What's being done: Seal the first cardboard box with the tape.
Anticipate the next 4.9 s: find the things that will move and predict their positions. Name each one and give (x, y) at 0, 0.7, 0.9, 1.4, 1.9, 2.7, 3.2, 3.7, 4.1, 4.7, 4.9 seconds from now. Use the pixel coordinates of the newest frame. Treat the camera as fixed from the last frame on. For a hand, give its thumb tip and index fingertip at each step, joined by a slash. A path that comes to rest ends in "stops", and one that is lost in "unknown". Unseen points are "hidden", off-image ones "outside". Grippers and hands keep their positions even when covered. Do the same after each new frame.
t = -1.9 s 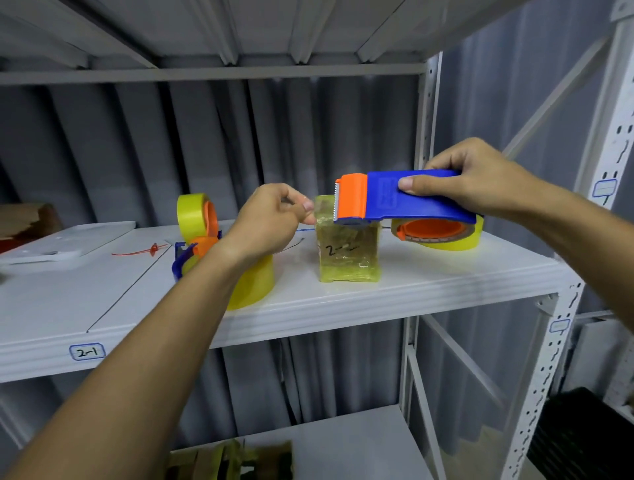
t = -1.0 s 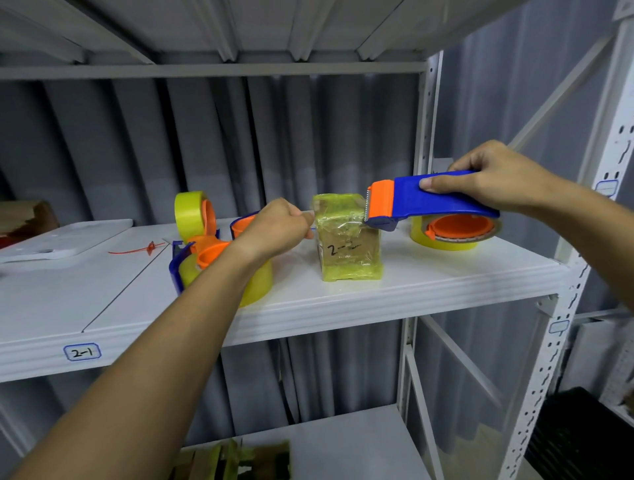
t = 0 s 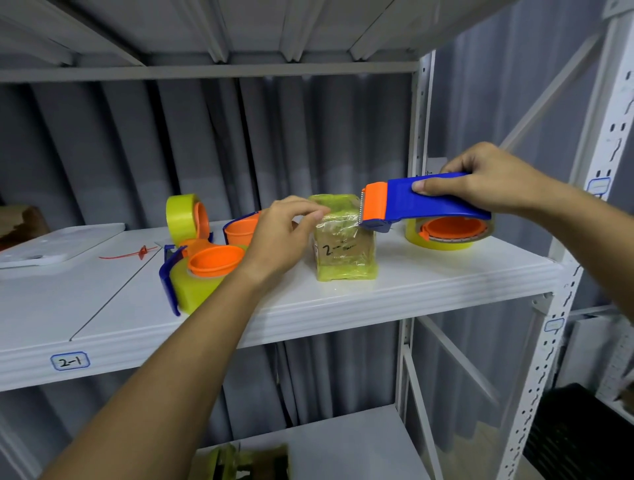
blue and orange tape dispenser: (426, 205) (423, 205) (423, 206) (420, 205) (417, 205) (460, 202) (441, 209) (390, 212) (399, 227) (431, 216) (420, 219)
small yellow-taped cardboard box marked 2-2: (345, 240) (345, 240) (345, 240) (345, 237) (344, 238) (351, 238) (358, 244) (358, 249) (364, 250) (357, 238) (354, 237)
left hand: (321, 211)/(330, 208) (309, 216)/(317, 203) (308, 220)/(317, 201) (299, 222)/(320, 203) (300, 219)/(320, 210) (346, 221)/(344, 210) (372, 212)/(366, 210) (366, 208)/(363, 210) (365, 213)/(368, 216) (368, 207)/(341, 203) (368, 212)/(338, 203)
right hand: (411, 179)/(438, 202) (408, 181)/(438, 204) (407, 182)/(435, 204) (403, 181)/(431, 203) (400, 180)/(427, 201) (448, 178)/(490, 199) (422, 189)/(460, 193) (388, 182)/(404, 168) (406, 213)/(425, 213) (430, 196)/(466, 200) (418, 199)/(457, 204)

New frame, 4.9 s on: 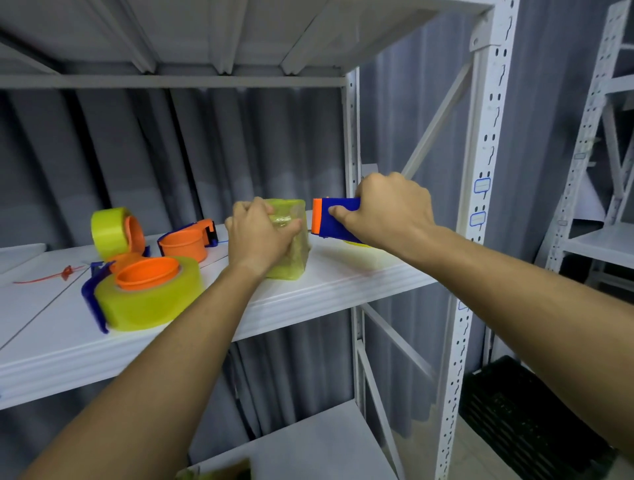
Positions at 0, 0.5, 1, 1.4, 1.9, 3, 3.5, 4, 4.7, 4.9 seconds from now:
blue and orange tape dispenser: (339, 220) (328, 227) (313, 229) (349, 340) outside outside (372, 466) (376, 439) (371, 436) (368, 441)
small yellow-taped cardboard box marked 2-2: (286, 240) (276, 242) (259, 231) (282, 305) outside outside (337, 454) (343, 421) (344, 424) (346, 429)
left hand: (297, 217)/(270, 210) (291, 223)/(247, 208) (279, 219)/(222, 195) (313, 325)/(239, 278) outside outside (357, 469)/(335, 463) (363, 433)/(344, 427) (356, 439)/(341, 424) (345, 453)/(336, 436)
right hand: (336, 202)/(367, 205) (323, 211)/(353, 212) (311, 209)/(352, 216) (341, 303)/(417, 342) outside outside (371, 468)/(381, 475) (374, 440)/(381, 444) (371, 436)/(378, 441) (368, 442)/(375, 449)

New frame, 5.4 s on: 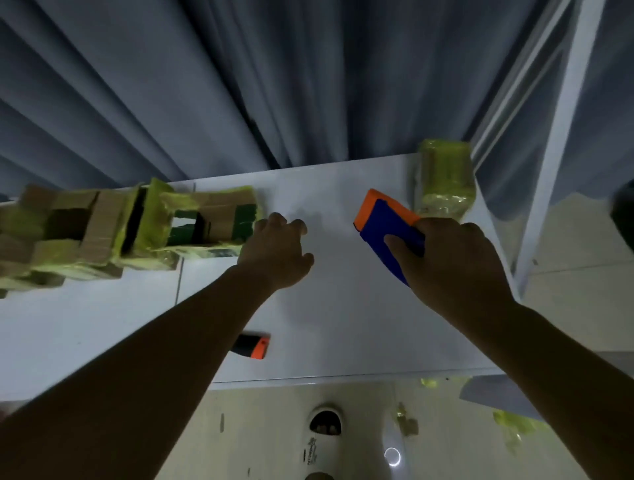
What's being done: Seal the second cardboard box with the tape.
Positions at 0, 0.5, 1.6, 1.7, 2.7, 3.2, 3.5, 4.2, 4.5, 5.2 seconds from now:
blue and orange tape dispenser: (390, 233) (280, 232) (317, 299) (342, 328) hidden hidden hidden hidden hidden hidden
green printed cardboard box: (210, 224) (210, 224) (232, 230) (246, 238) hidden hidden hidden hidden hidden hidden
left hand: (312, 253)/(305, 227) (213, 262)/(209, 241) (198, 243)/(213, 232) (205, 259)/(222, 246) unknown
right hand: (388, 234)/(415, 251) (280, 235)/(306, 249) (316, 301)/(344, 325) (337, 328)/(368, 357) unknown

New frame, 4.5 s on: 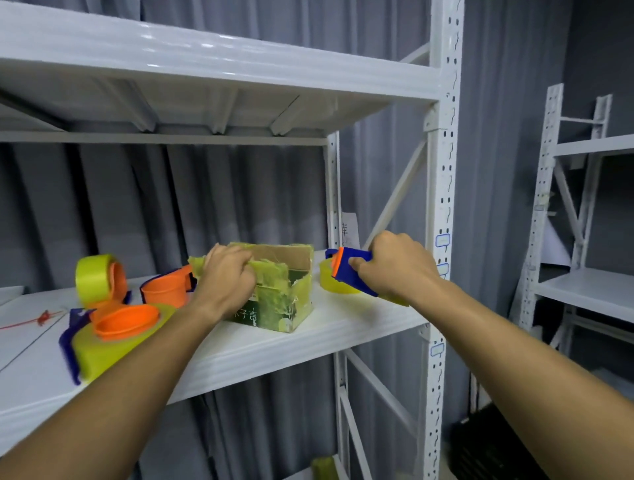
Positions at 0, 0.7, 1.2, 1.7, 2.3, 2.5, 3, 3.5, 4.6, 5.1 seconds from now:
blue and orange tape dispenser: (357, 271) (330, 264) (334, 242) (286, 240) (293, 248) (291, 250) (293, 250) (286, 249) (298, 252) (296, 254)
green printed cardboard box: (266, 287) (269, 293) (274, 299) (294, 300) (289, 301) stops
left hand: (243, 268)/(243, 280) (270, 273)/(290, 244) (279, 276)/(285, 272) (304, 284)/(306, 280) (237, 250)/(245, 263) (216, 250)/(228, 263) (241, 262)/(247, 267) (227, 264)/(233, 267) (231, 273)/(220, 279) (229, 277)/(227, 258)
right hand: (358, 259)/(376, 265) (330, 252)/(347, 261) (331, 216)/(346, 230) (287, 210)/(292, 221) (289, 222)/(292, 232) (284, 223)/(289, 234) (286, 223)/(292, 235) (270, 221)/(280, 234) (286, 228)/(293, 235) (279, 230)/(292, 238)

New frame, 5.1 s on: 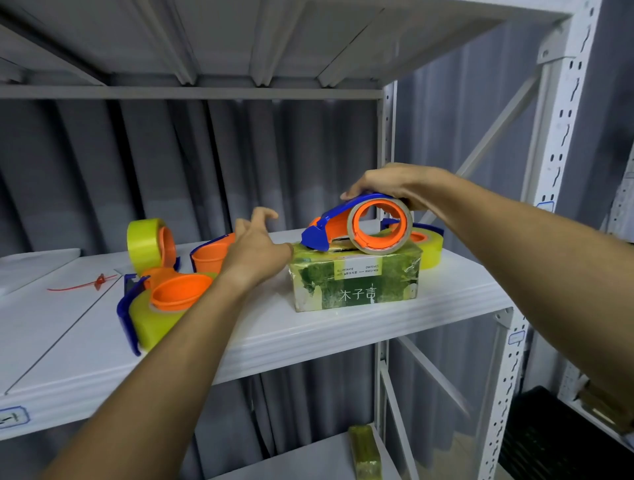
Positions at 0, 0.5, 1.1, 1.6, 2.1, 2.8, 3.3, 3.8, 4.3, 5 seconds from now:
blue and orange tape dispenser: (361, 223) (360, 223) (384, 220) (404, 217) (402, 220) (440, 222) (442, 223) (465, 230) (483, 230) (473, 220)
green printed cardboard box: (356, 276) (355, 277) (356, 275) (358, 274) (362, 276) (363, 276) (366, 273) (361, 272) (349, 266) (346, 264)
left hand: (286, 246)/(283, 225) (320, 261)/(310, 234) (316, 266)/(305, 242) (332, 272)/(323, 249) (353, 268)/(339, 250) (363, 273)/(335, 255) (384, 265)/(374, 238) (399, 270)/(369, 250) (414, 266)/(401, 234) (400, 257)/(401, 233)

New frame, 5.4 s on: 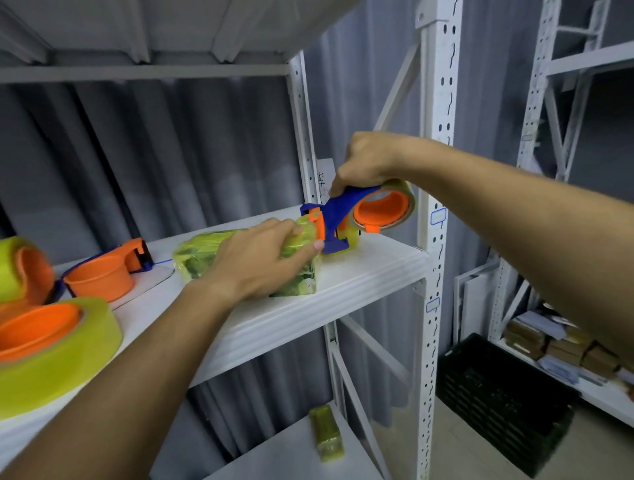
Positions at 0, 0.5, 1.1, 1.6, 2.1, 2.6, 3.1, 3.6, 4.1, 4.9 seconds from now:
blue and orange tape dispenser: (361, 210) (369, 214) (331, 202) (290, 216) (277, 218) (274, 227) (267, 226) (278, 223) (276, 226) (273, 228)
green printed cardboard box: (250, 260) (243, 263) (262, 261) (239, 271) stops
left hand: (317, 240)/(301, 238) (318, 231)/(304, 227) (244, 262)/(260, 238) (201, 204)/(226, 216) (198, 203)/(221, 208) (193, 206)/(220, 218) (201, 223)/(218, 219) (204, 206)/(215, 181) (211, 222)/(231, 214) (203, 237)/(220, 229)
right hand: (331, 193)/(357, 188) (345, 186)/(374, 188) (322, 162)/(361, 187) (289, 173)/(306, 204) (281, 177)/(289, 202) (275, 187)/(282, 209) (274, 187)/(276, 209) (281, 186)/(274, 203) (280, 189)/(280, 204) (274, 186)/(279, 202)

